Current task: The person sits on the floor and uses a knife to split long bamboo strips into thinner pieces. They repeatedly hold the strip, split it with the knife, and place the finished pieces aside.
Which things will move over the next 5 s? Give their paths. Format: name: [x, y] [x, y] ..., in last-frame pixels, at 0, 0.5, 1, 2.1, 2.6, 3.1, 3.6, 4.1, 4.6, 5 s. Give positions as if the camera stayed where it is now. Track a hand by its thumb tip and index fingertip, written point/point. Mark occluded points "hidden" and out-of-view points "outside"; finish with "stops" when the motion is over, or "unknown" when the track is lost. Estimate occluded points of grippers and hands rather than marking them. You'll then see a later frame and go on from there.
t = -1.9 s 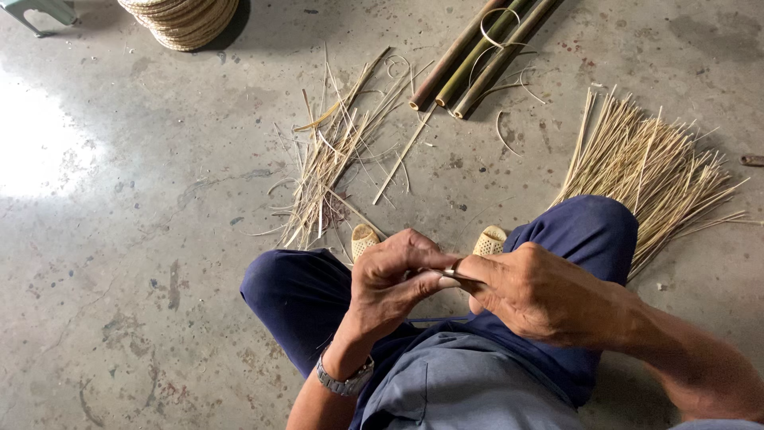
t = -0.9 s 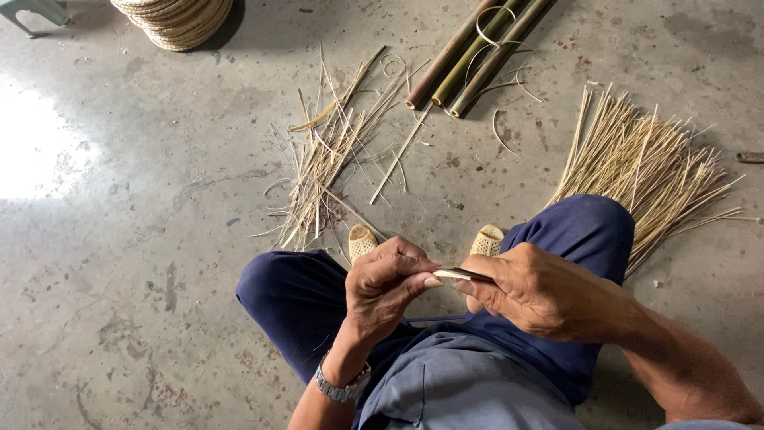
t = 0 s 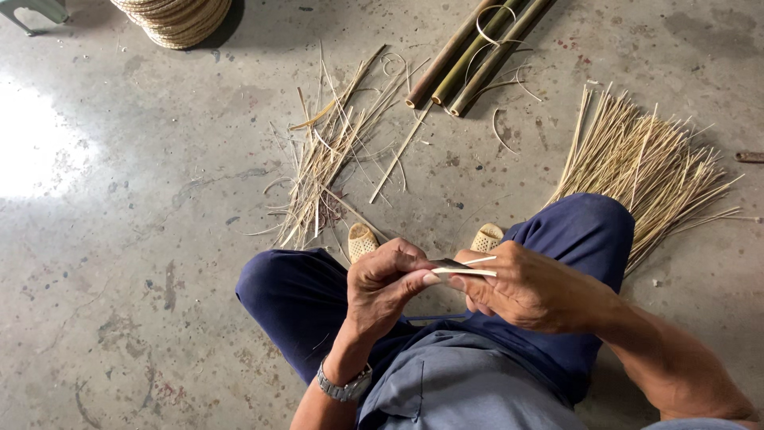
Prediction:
knife with wooden handle: [463, 268] [467, 264] [482, 269] [505, 280] [566, 227] [452, 241] [564, 209] [519, 307] [526, 312] [492, 317]
thin bamboo strip: [446, 271] [443, 258] [446, 237] [415, 227] [253, 208] [316, 231] [409, 223] [396, 145] [414, 153] [417, 160]
left hand: [434, 278]/[432, 273] [438, 266]/[419, 239] [434, 245]/[408, 234] [415, 228]/[412, 227] [313, 219]/[315, 198] [298, 220]/[288, 191] [323, 258]/[315, 243] [372, 267]/[386, 262] [390, 268]/[401, 262] [399, 273]/[408, 267]
right hand: [460, 295]/[440, 284] [462, 283]/[440, 254] [460, 256]/[441, 240] [484, 227]/[469, 220] [561, 136]/[532, 159] [428, 248]/[435, 246] [503, 195]/[499, 188] [524, 228]/[478, 249] [524, 256]/[507, 253] [466, 284]/[451, 244]

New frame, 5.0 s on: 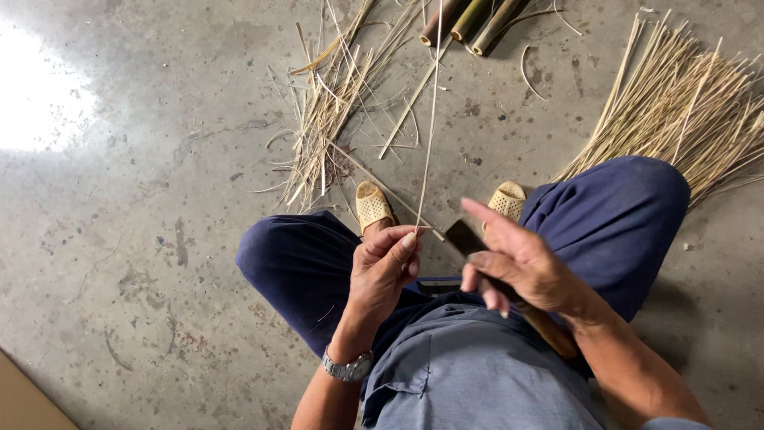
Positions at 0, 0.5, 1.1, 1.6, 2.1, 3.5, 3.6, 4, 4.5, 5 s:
knife with wooden handle: [511, 290] [502, 276] [478, 298] [479, 299] [479, 298] [499, 285] [500, 283] [514, 274] [506, 269] [543, 221]
thin bamboo strip: [432, 107] [508, 123] [577, 128] [566, 127] [580, 130] [537, 144] [531, 145] [534, 144] [514, 154] [517, 145]
thin bamboo shaving: hidden hidden hidden hidden hidden [448, 254] [446, 256] [429, 273] [419, 291] [418, 266]
left hand: [409, 239]/[420, 232] [420, 261]/[430, 254] [421, 269]/[424, 270] [419, 269]/[425, 271] [420, 268]/[424, 260] [405, 293]/[404, 277] [401, 296]/[400, 280] [395, 294]/[390, 263] [425, 284]/[427, 263] [403, 299]/[404, 284]
right hand: [485, 255]/[469, 207] [463, 240]/[441, 212] [439, 276]/[413, 247] [441, 276]/[418, 251] [440, 274]/[418, 251] [461, 257]/[448, 237] [468, 249]/[451, 226] [477, 238]/[465, 215] [471, 237]/[456, 219] [506, 184]/[494, 163]

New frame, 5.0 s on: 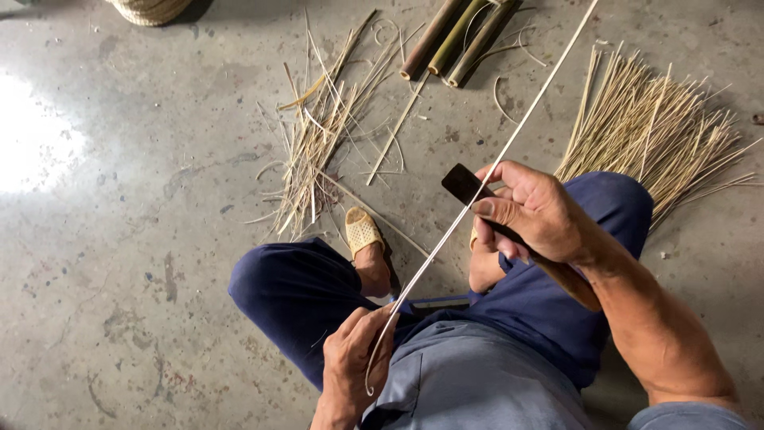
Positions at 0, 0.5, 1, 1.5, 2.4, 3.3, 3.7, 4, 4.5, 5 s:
knife with wooden handle: [521, 239] [559, 175] [562, 117] [493, 168] [541, 145] [655, 208] [641, 291] [662, 277] [475, 337] [490, 323]
thin bamboo strip: [492, 170] [459, 188] [412, 183] [333, 198] [446, 162] [657, 118] [671, 166] [671, 166] hidden hidden
thin bamboo shaving: [408, 289] [413, 252] [385, 202] [412, 208] [453, 212] [453, 212] [453, 212] [453, 212] [453, 212] [405, 215]
left hand: [394, 321]/[394, 307] [364, 333]/[365, 317] [316, 333]/[311, 325] [290, 314]/[283, 304] [308, 308]/[303, 297] [482, 227]/[482, 216] [429, 256]/[421, 250] [406, 275]/[405, 273] [398, 300]/[383, 295] [405, 295]/[399, 294]
right hand: [483, 205]/[471, 187] [519, 126]/[506, 128] [529, 28]/[516, 47] [470, 113]/[458, 120] [533, 78]/[536, 84] [638, 159]/[639, 163] [631, 233]/[638, 250] [690, 225]/[651, 214] [454, 297]/[446, 306] [477, 290]/[461, 289]

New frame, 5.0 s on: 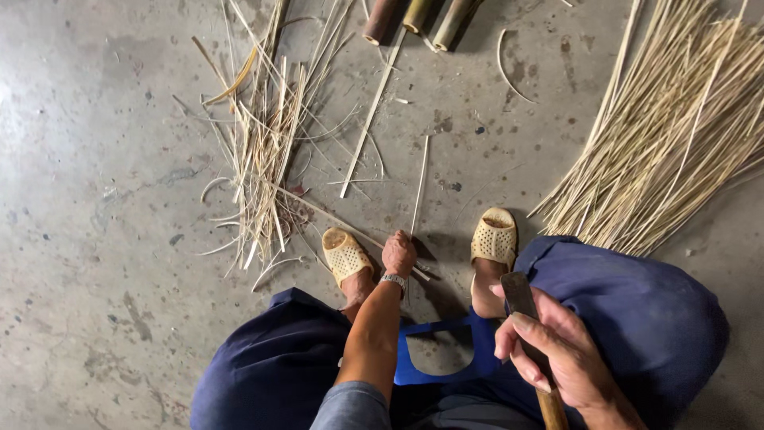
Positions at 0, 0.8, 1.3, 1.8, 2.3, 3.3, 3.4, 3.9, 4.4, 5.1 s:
knife with wooden handle: [537, 358] [542, 346] [527, 314] [527, 310] [535, 314] [531, 321] [531, 320] [519, 310] [527, 323] [608, 406]
flat bamboo strip: [352, 231] [352, 231] [362, 220] [359, 223] [357, 223] [344, 185] [345, 184] [356, 186] [376, 176] outside
left hand: [413, 233]/[407, 231] [316, 145]/[302, 141] [375, 209]/[361, 209] [374, 208]/[357, 208] [371, 198]/[364, 206] [360, 179]/[358, 191] [362, 180]/[360, 182] [379, 187]/[368, 189] [401, 164]/[397, 154] outside
right hand: [522, 315]/[496, 291] [532, 313]/[506, 289] [524, 312]/[502, 302] [522, 311]/[504, 302] [530, 315]/[512, 304] [527, 321]/[512, 318] [525, 319]/[514, 315] [513, 315]/[502, 304] [518, 307]/[500, 297] [611, 362]/[582, 321]

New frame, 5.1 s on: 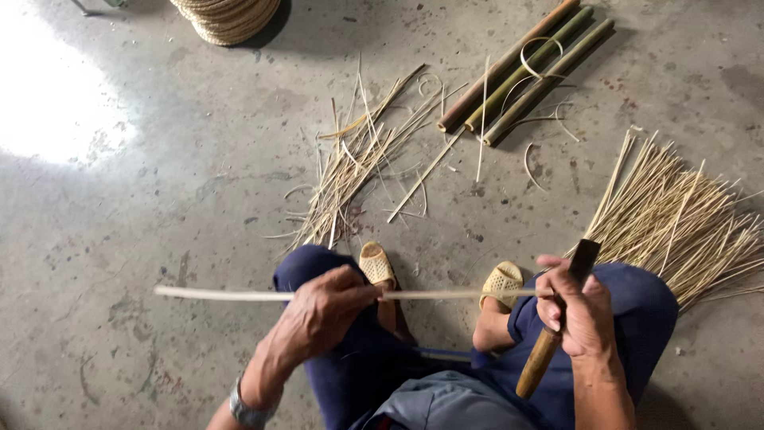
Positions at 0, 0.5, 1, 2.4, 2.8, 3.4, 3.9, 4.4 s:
knife with wooden handle: [557, 320] [519, 328] [530, 325] [442, 357] stops
flat bamboo strip: [352, 295] [357, 330] [326, 319] [328, 321] [328, 322] [323, 323] [325, 331] [331, 347]
left hand: [364, 302]/[382, 291] [454, 329]/[466, 300] [434, 312]/[453, 286] [426, 365]/[427, 334] [425, 367]/[425, 340] [424, 371]/[427, 346] [428, 368]/[434, 344] [423, 369]/[425, 344]
right hand: [559, 272]/[544, 263] [516, 282]/[502, 276] [527, 279]/[517, 268] [448, 371]/[434, 348] [448, 372]/[433, 351] [451, 376]/[434, 352] [445, 374]/[440, 357] [439, 378]/[435, 361]

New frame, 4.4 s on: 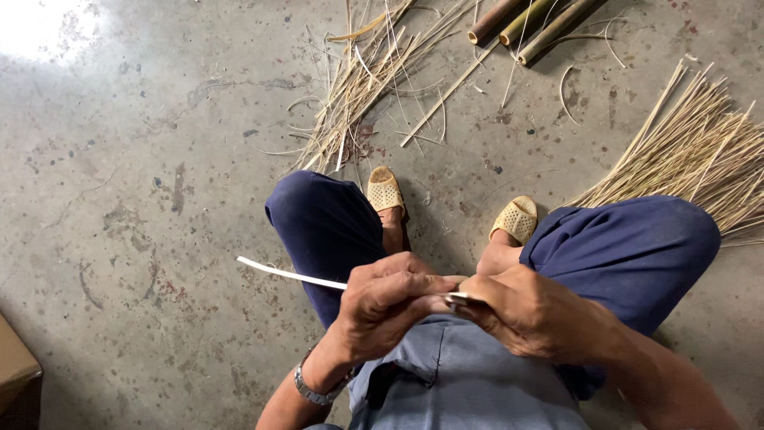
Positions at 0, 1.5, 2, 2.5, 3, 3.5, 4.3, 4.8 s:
knife with wooden handle: [466, 301] [470, 292] [460, 290] [454, 286] [473, 276] [462, 279] [458, 270] [454, 273]
flat bamboo strip: [346, 287] [427, 292] [465, 289] [501, 282] [522, 271] [521, 269] [523, 257] [534, 258]
left hand: [447, 306]/[450, 281] [427, 309]/[431, 279] [435, 304]/[439, 276] [443, 299]/[445, 279] [421, 295]/[421, 278] [447, 296]/[449, 263] [439, 285]/[445, 259] [426, 291]/[432, 272]
right hand: [461, 318]/[457, 300] [477, 308]/[455, 302] [466, 300]/[467, 292] [465, 307]/[464, 295] [474, 294]/[468, 287] [465, 296]/[457, 288] [466, 288]/[454, 281] [461, 289]/[454, 284]

